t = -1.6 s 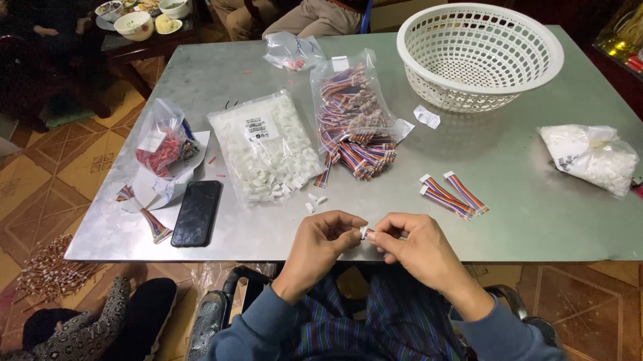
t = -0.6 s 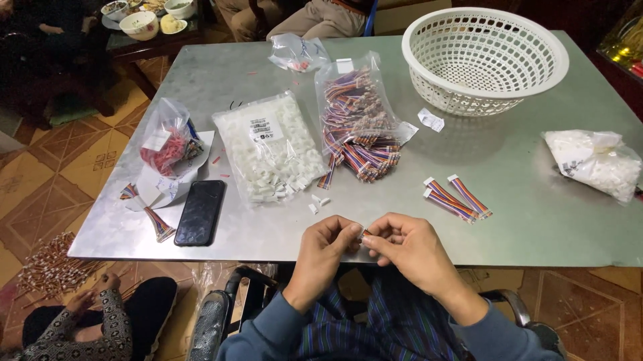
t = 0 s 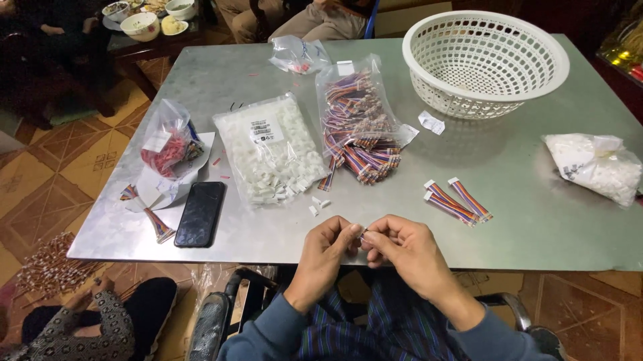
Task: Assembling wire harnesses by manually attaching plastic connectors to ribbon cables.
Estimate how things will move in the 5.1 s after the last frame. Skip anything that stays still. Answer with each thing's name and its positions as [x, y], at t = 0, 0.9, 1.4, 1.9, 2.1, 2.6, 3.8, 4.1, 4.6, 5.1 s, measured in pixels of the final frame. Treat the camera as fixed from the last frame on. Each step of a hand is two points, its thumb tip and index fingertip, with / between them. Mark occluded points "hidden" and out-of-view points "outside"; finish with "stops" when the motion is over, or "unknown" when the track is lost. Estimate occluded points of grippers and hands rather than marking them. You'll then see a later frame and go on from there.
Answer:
multicolored ribbon cable: [366, 238] [365, 233] [369, 231] [449, 196] [451, 195] [449, 195] [456, 199] stops
small white plastic connector: [360, 236] [360, 229] [363, 225] [435, 181] stops
multicolored ribbon cable: hidden hidden hidden hidden hidden hidden [375, 233] [374, 238] [371, 254] [376, 275]
left hand: [358, 224]/[356, 245] [358, 220]/[358, 242] [363, 218]/[359, 240] [376, 159]/[350, 165] [357, 167]/[346, 173] [350, 190]/[342, 188] [372, 252]/[357, 232] [373, 255]/[358, 235] [369, 242]/[365, 235] [375, 244]/[369, 251]
right hand: [366, 235]/[365, 243] [362, 238]/[361, 244] [367, 233]/[368, 247] [434, 203]/[439, 189] [437, 203]/[441, 189] [435, 203]/[440, 189] [363, 243]/[371, 252] [364, 242]/[367, 248] [361, 246]/[374, 258] [362, 262]/[370, 268]

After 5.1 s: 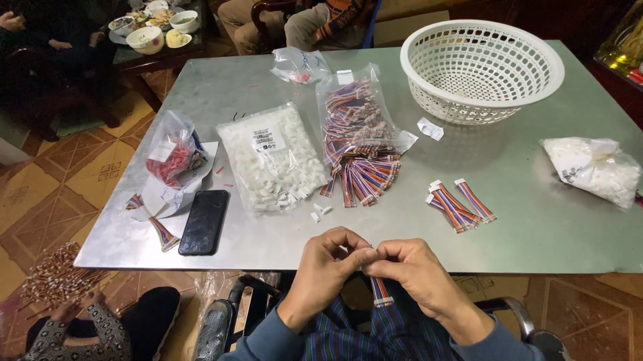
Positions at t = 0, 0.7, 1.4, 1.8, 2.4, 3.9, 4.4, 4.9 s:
multicolored ribbon cable: [378, 281] [361, 254] [392, 250] [389, 240] [384, 241] stops
small white plastic connector: [315, 217] [315, 217] [314, 216] [351, 237] [362, 233] [370, 236] stops
left hand: [376, 250]/[370, 256] [358, 240]/[356, 253] [316, 220]/[312, 217] [356, 242]/[359, 232] [359, 230]/[369, 224] [367, 237]/[373, 226] stops
right hand: [364, 267]/[371, 274] [358, 253]/[355, 258] [376, 240]/[380, 251] [378, 239]/[382, 252] [375, 241]/[371, 248] [380, 244]/[378, 254] [388, 245]/[385, 255] [381, 238]/[378, 246]

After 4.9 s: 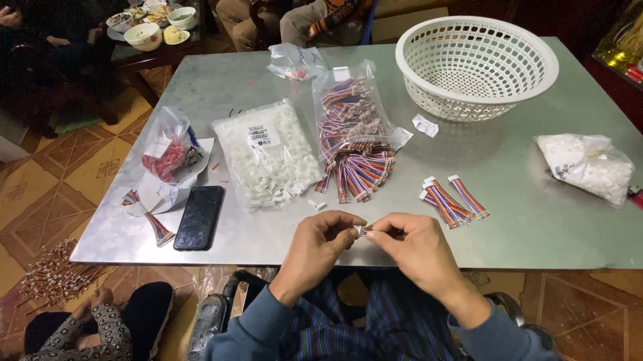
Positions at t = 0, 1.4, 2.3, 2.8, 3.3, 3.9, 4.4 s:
multicolored ribbon cable: [374, 233] [367, 239] [362, 236] [359, 235] stops
left hand: [356, 231]/[363, 221] [353, 234]/[362, 233] [353, 223]/[359, 233] [351, 223]/[352, 241] stops
right hand: [372, 233]/[369, 242] [361, 240]/[359, 247] [363, 238]/[359, 240] [357, 233]/[357, 244] [356, 237]/[359, 244] [356, 236]/[359, 249] [356, 236]/[361, 252]

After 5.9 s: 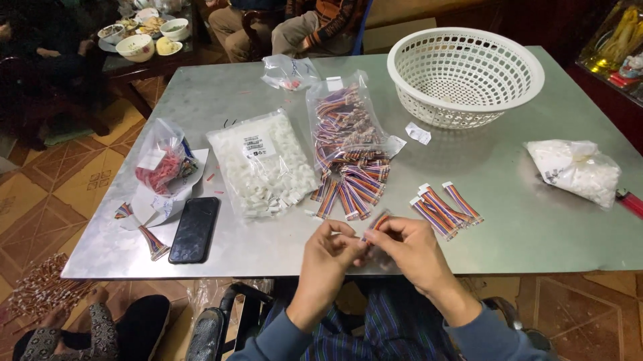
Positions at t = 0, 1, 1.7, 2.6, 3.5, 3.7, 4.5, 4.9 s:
multicolored ribbon cable: [375, 231] [366, 245] [365, 274] [368, 269] [353, 247] [373, 244] [370, 239] [368, 240]
left hand: [366, 243]/[354, 236] [366, 261]/[365, 267] [361, 244]/[358, 248] [360, 242]/[357, 247] [348, 235]/[348, 252] [317, 222]/[316, 209] [342, 230]/[345, 227] [348, 231]/[358, 225]
right hand: [366, 232]/[371, 246] [358, 239]/[368, 251] [355, 258]/[369, 267] [355, 252]/[368, 265] [350, 247]/[344, 253] [362, 237]/[362, 243] [364, 239]/[362, 246] [363, 240]/[360, 248]

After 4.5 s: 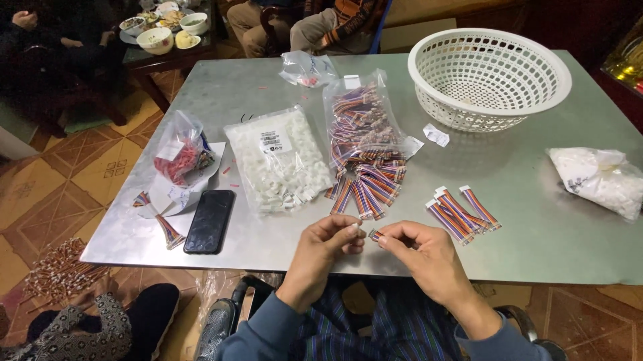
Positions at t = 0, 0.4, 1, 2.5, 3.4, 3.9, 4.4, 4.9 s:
small white plastic connector: [358, 224] [366, 233] [369, 235] [365, 233] [358, 229] [368, 233] stops
left hand: [358, 229]/[360, 226] [363, 230]/[373, 225] [367, 234]/[375, 227] [363, 229]/[361, 230] [361, 233]/[354, 236] [366, 232]/[372, 225] stops

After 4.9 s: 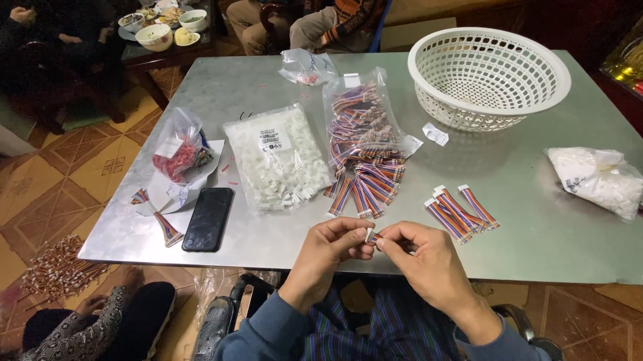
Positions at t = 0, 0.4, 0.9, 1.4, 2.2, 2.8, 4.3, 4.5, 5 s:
left hand: [366, 232]/[373, 228] [368, 235]/[374, 231] [367, 240]/[376, 234] [371, 240]/[377, 237] [374, 241]/[374, 231] [369, 243]/[370, 234] [366, 228]/[369, 242] stops

